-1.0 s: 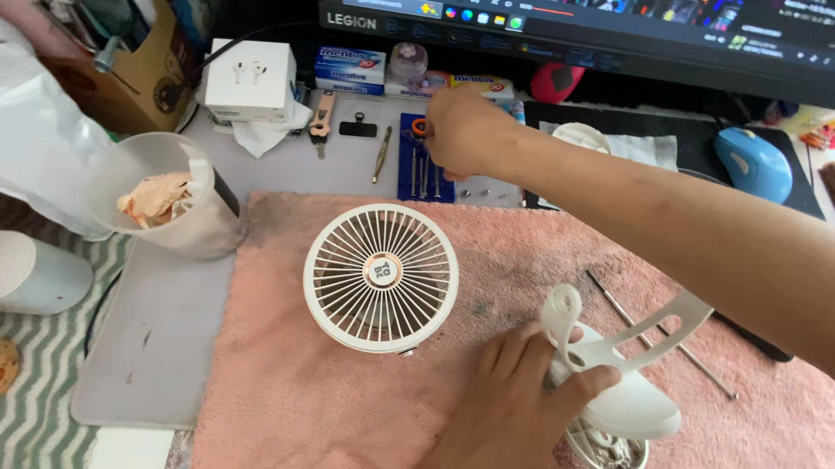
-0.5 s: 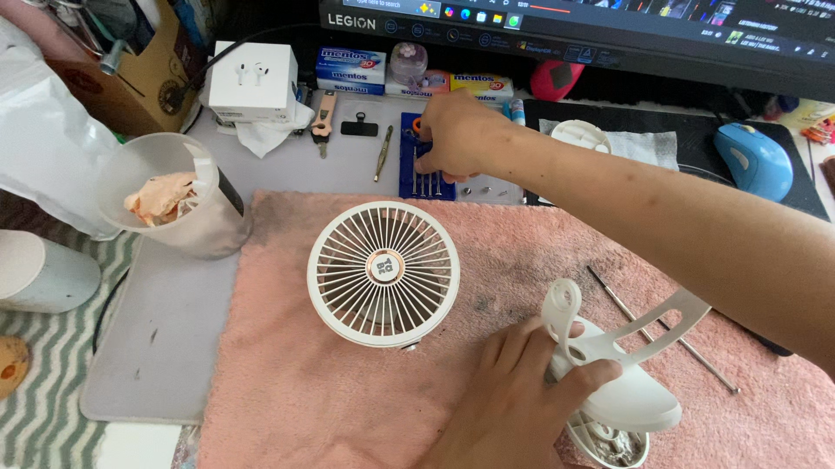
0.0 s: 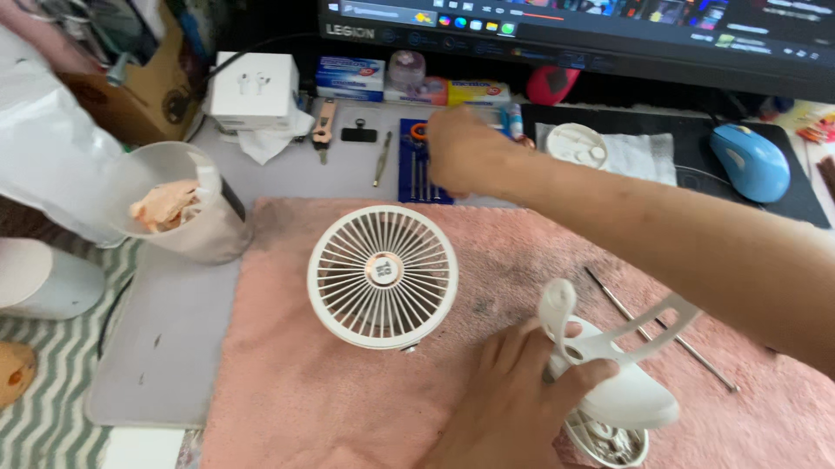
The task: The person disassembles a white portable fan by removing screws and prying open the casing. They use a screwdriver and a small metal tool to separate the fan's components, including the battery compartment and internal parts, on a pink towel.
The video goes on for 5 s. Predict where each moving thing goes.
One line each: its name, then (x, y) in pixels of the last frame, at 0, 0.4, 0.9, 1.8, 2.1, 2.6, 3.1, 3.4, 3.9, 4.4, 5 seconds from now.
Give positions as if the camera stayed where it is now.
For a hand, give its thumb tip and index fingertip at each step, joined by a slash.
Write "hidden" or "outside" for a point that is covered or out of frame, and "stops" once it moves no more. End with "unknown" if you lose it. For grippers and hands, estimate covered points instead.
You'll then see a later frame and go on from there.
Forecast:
white fan clip base with U-shaped bracket: (614, 378) (617, 385) (597, 369) (629, 349) (631, 351) (635, 349) (659, 359) (662, 360) (670, 361) (670, 364) (664, 366)
thin silver precision screwdriver: (620, 306) (620, 306) (620, 306) (705, 373) (699, 371) (709, 380) (710, 383) (672, 364) (674, 363) (661, 360) (663, 359)
left hand: (582, 446)/(610, 370) outside/(619, 368) (643, 460)/(574, 336) (693, 418)/(594, 316) (693, 418)/(603, 322) (694, 413)/(610, 321) (710, 422)/(641, 330) (708, 419)/(647, 326) (715, 417)/(657, 331) (713, 419)/(658, 335) (701, 419)/(656, 337)
right hand: (456, 191)/(455, 179) (457, 180)/(446, 178) (717, 261)/(716, 264) (761, 404)/(735, 380) (750, 400)/(733, 381) (759, 406)/(749, 392) (721, 406)/(707, 378) (711, 410)/(693, 382) (711, 401)/(692, 379) (706, 407)/(685, 382) (704, 400)/(687, 378)

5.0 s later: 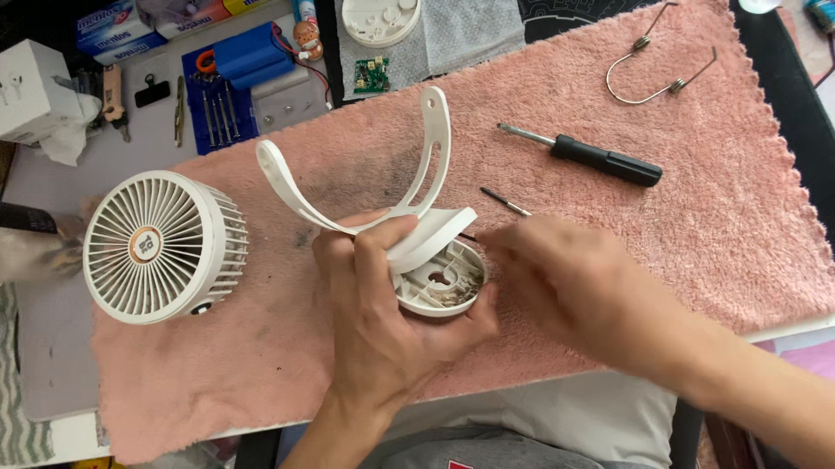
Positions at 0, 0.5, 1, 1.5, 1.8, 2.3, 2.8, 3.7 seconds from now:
white fan clip base with U-shaped bracket: (433, 254) (435, 257) (428, 260) (421, 267) (420, 268) (409, 267) (412, 271) (363, 260)
thin silver precision screwdriver: (474, 238) (473, 239) (472, 241) (470, 244) (470, 245) (455, 243) (460, 248) (455, 260)
left hand: (491, 297)/(410, 227) (491, 300)/(410, 237) (484, 305)/(405, 237) (476, 309)/(400, 243) (476, 312)/(396, 241) (468, 307)/(390, 240) (465, 313)/(391, 243) (404, 315)/(349, 233)
right hand: (498, 275)/(484, 255) (495, 265)/(485, 250) (490, 263)/(479, 250) (491, 266)/(478, 252) (495, 267)/(483, 258) (477, 271)/(475, 270) (477, 273)/(472, 258) (474, 286)/(460, 268)

